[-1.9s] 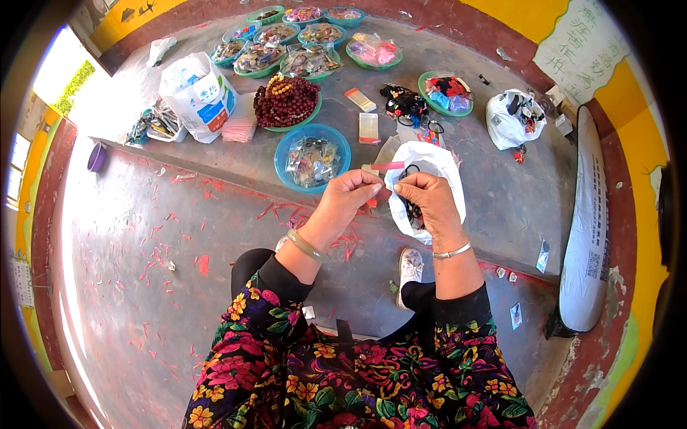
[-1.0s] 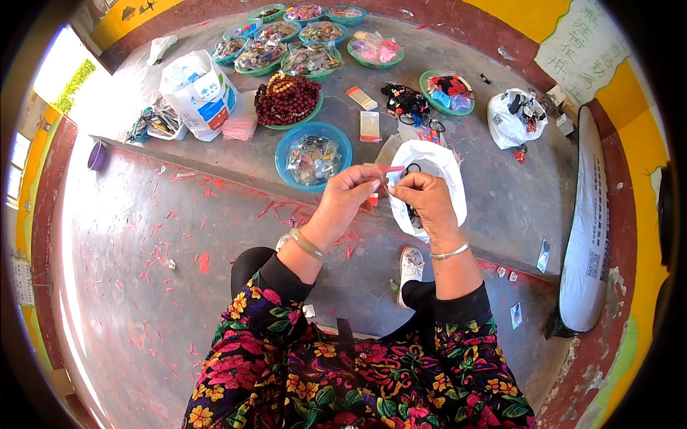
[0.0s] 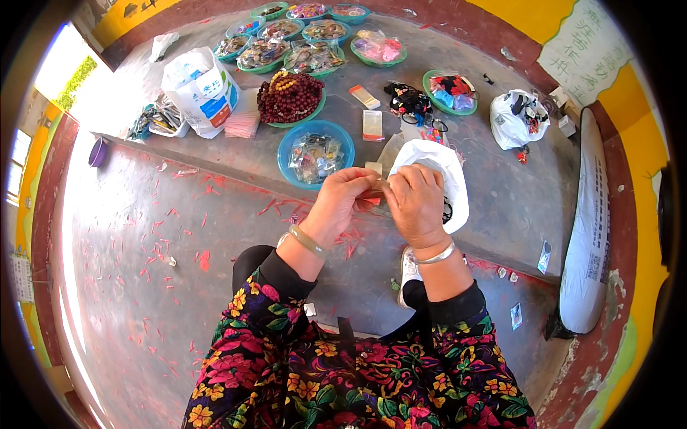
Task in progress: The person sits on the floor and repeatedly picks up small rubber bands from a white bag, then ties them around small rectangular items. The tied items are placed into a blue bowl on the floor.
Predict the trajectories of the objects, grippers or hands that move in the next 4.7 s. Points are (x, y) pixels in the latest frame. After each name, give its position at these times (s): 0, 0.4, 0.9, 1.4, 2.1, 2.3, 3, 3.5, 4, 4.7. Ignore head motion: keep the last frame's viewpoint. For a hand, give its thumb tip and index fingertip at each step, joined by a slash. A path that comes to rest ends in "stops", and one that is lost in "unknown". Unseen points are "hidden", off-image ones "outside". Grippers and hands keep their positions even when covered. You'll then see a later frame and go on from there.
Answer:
small clear plastic pouch: (380, 184) (373, 182) (384, 188) (384, 189) (371, 183) (377, 191) (376, 195) (371, 205) (368, 201) (360, 182)
left hand: (369, 175)/(377, 173) (368, 170)/(374, 172) (375, 180)/(383, 177) (378, 182)/(384, 185) (372, 185)/(372, 185) (378, 198)/(374, 197) (371, 200)/(366, 198) (369, 207)/(363, 204) (370, 191)/(372, 192) (360, 181)/(366, 181)
right hand: (390, 192)/(394, 181) (414, 173)/(413, 159) (409, 175)/(403, 177) (419, 165)/(406, 175) (411, 173)/(412, 161) (398, 192)/(396, 186) (385, 199)/(382, 187) (384, 212)/(381, 208) (376, 214)/(379, 215) (436, 168)/(431, 168)

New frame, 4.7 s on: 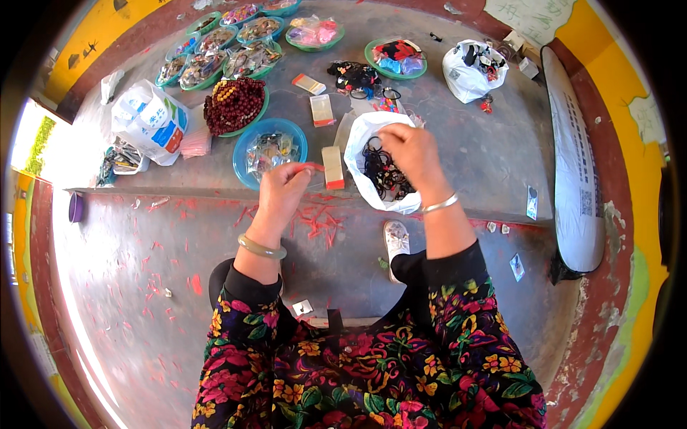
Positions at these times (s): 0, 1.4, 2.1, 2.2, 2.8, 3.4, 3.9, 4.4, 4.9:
small clear plastic pouch: (309, 172) (321, 174) (326, 173) (334, 177) (333, 178) (315, 172) (308, 168) (314, 168) (325, 176)
black elastic hair tie: hidden (395, 167) (348, 144) (341, 145) (347, 146) (336, 148) (334, 161) (350, 168) (334, 142)
left hand: (308, 171)/(315, 169) (320, 171)/(328, 171) (325, 176)/(334, 171) (329, 180)/(338, 173) (334, 182)/(341, 179) (316, 174)/(330, 172) (301, 161)/(312, 160) (307, 164)/(320, 162) (330, 174)/(334, 182)
right hand: (385, 138)/(381, 139) (395, 157)/(396, 157) (355, 151)/(356, 151) (349, 149)/(352, 152) (353, 147)/(354, 149) (357, 146)/(360, 147) (347, 174)/(341, 169) (352, 165)/(352, 165) (332, 172)/(337, 166)

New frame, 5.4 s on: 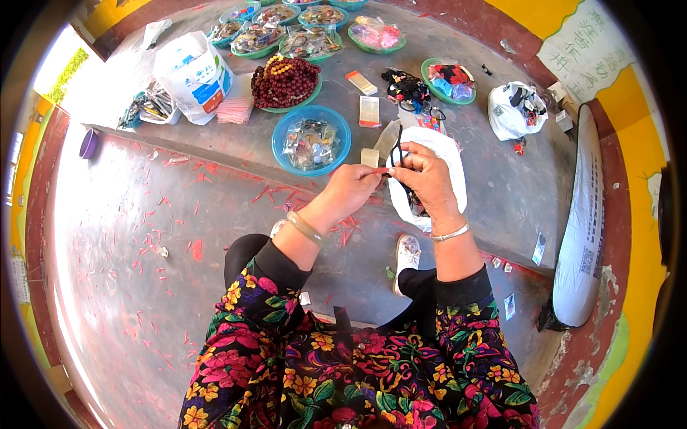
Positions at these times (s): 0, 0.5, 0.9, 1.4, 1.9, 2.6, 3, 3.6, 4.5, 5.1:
small clear plastic pouch: (379, 175) (380, 176) (381, 173) (381, 174) (387, 192) (380, 192) (384, 193) (380, 188) (382, 191) (381, 174)
black elastic hair tie: (395, 152) (393, 153) (391, 163) (392, 166) (398, 192) (388, 189) (386, 194) (387, 186) (386, 191) (382, 177)
left hand: (377, 175)/(384, 174) (380, 176)/(389, 176) (380, 171)/(392, 174) (383, 178)/(390, 173) (384, 197)/(396, 196) (381, 191)/(389, 194) (382, 185)/(390, 192) (381, 179)/(390, 186) (385, 181)/(393, 189) (374, 165)/(386, 166)
right hand: (392, 174)/(398, 170) (389, 176)/(396, 171) (387, 178)/(391, 173) (386, 179)/(394, 174) (404, 203)/(388, 167) (406, 186)/(401, 181) (401, 192)/(396, 187) (401, 189)/(394, 180) (402, 190)/(388, 176) (402, 172)/(404, 163)

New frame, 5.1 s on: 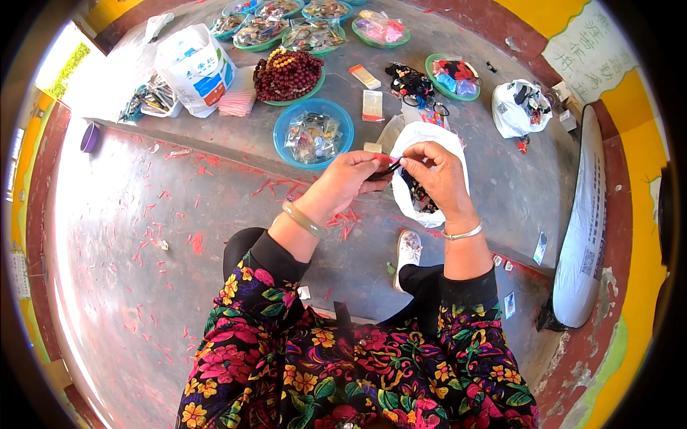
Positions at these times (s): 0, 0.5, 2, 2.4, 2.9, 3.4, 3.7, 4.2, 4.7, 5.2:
small clear plastic pouch: (384, 168) (384, 168) (382, 179) (385, 178) (383, 168) (390, 164) (389, 163) (384, 162) (384, 162) (367, 146)
black elastic hair tie: (385, 172) (383, 170) (377, 197) (378, 196) (382, 186) (387, 181) (387, 181) (383, 179) (383, 181) (371, 163)
left hand: (377, 159)/(389, 161) (379, 161)/(390, 161) (383, 163)/(395, 169) (380, 160)/(393, 162) (373, 149)/(387, 147) (380, 156)/(388, 155) (377, 154)/(386, 153) (371, 152)/(379, 153) (371, 150)/(383, 151) (350, 133)/(360, 131)
right hand: (405, 167)/(407, 157) (404, 167)/(404, 161) (394, 172)/(385, 154) (392, 175)/(390, 144) (391, 165)/(389, 160) (397, 159)/(394, 158) (398, 155)/(396, 157) (396, 157)/(391, 157) (395, 157)/(397, 141) (385, 168)/(380, 172)

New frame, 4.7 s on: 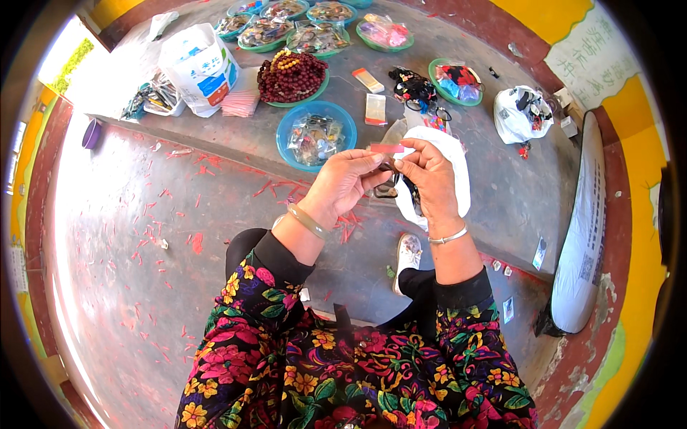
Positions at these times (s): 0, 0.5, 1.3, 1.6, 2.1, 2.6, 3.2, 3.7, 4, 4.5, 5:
small clear plastic pouch: (388, 166) (370, 150) (369, 155) (381, 159) (387, 168) (385, 174) stops
black elastic hair tie: (386, 184) (374, 166) (368, 164) (374, 172) hidden hidden hidden hidden hidden hidden hidden
left hand: (375, 153)/(386, 155) (354, 137)/(364, 134) (358, 141)/(370, 140) (372, 152)/(384, 150) (389, 166)/(397, 162) (382, 174)/(388, 172) (379, 179)/(382, 179) (378, 181)/(385, 179) (385, 179)/(389, 176) (383, 175)/(388, 170) (386, 178)/(390, 176)
right hand: (398, 161)/(401, 145) (389, 172)/(383, 176) (385, 186)/(385, 188) (399, 162)/(398, 153) (396, 166)/(395, 158) (392, 171)/(396, 173) (393, 174)/(395, 176) (391, 176)/(395, 174) (396, 173)/(399, 174) stops

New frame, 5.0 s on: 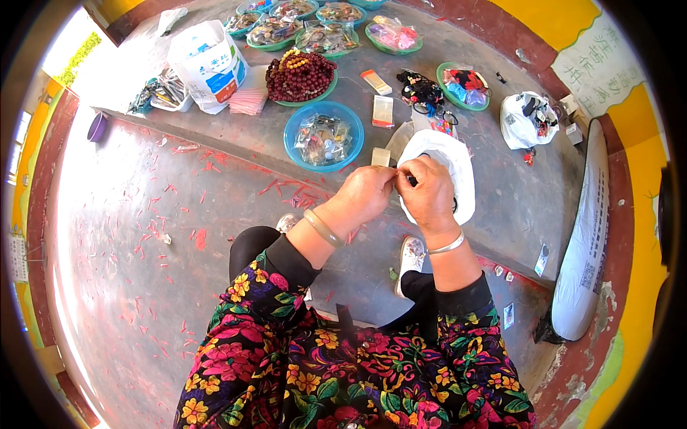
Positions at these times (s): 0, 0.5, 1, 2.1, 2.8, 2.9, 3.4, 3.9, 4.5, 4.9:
small clear plastic pouch: (394, 176) (386, 166) (347, 139) (349, 143) (351, 143) (350, 144) (375, 166) (389, 169) (390, 176) (392, 178)
black elastic hair tie: hidden (385, 170) (347, 142) (349, 145) (351, 145) (350, 147) (376, 168) (389, 178) (388, 184) (390, 185)
pink adhesive backing strip: (406, 164) (413, 159) (397, 174) hidden hidden hidden hidden hidden hidden hidden
left hand: (392, 180)/(396, 178) (385, 158)/(394, 163) (337, 125)/(349, 125) (343, 125)/(352, 127) (348, 125)/(357, 127) (346, 126)/(355, 128) (371, 145)/(382, 146) (387, 156)/(394, 156) stops
right hand: (402, 175)/(406, 172) (424, 159)/(422, 159) (410, 170)/(409, 169) (384, 224)/(376, 217) (375, 227)/(376, 224) (368, 221)/(366, 218) (398, 166)/(393, 155) (401, 165)/(398, 162) stops

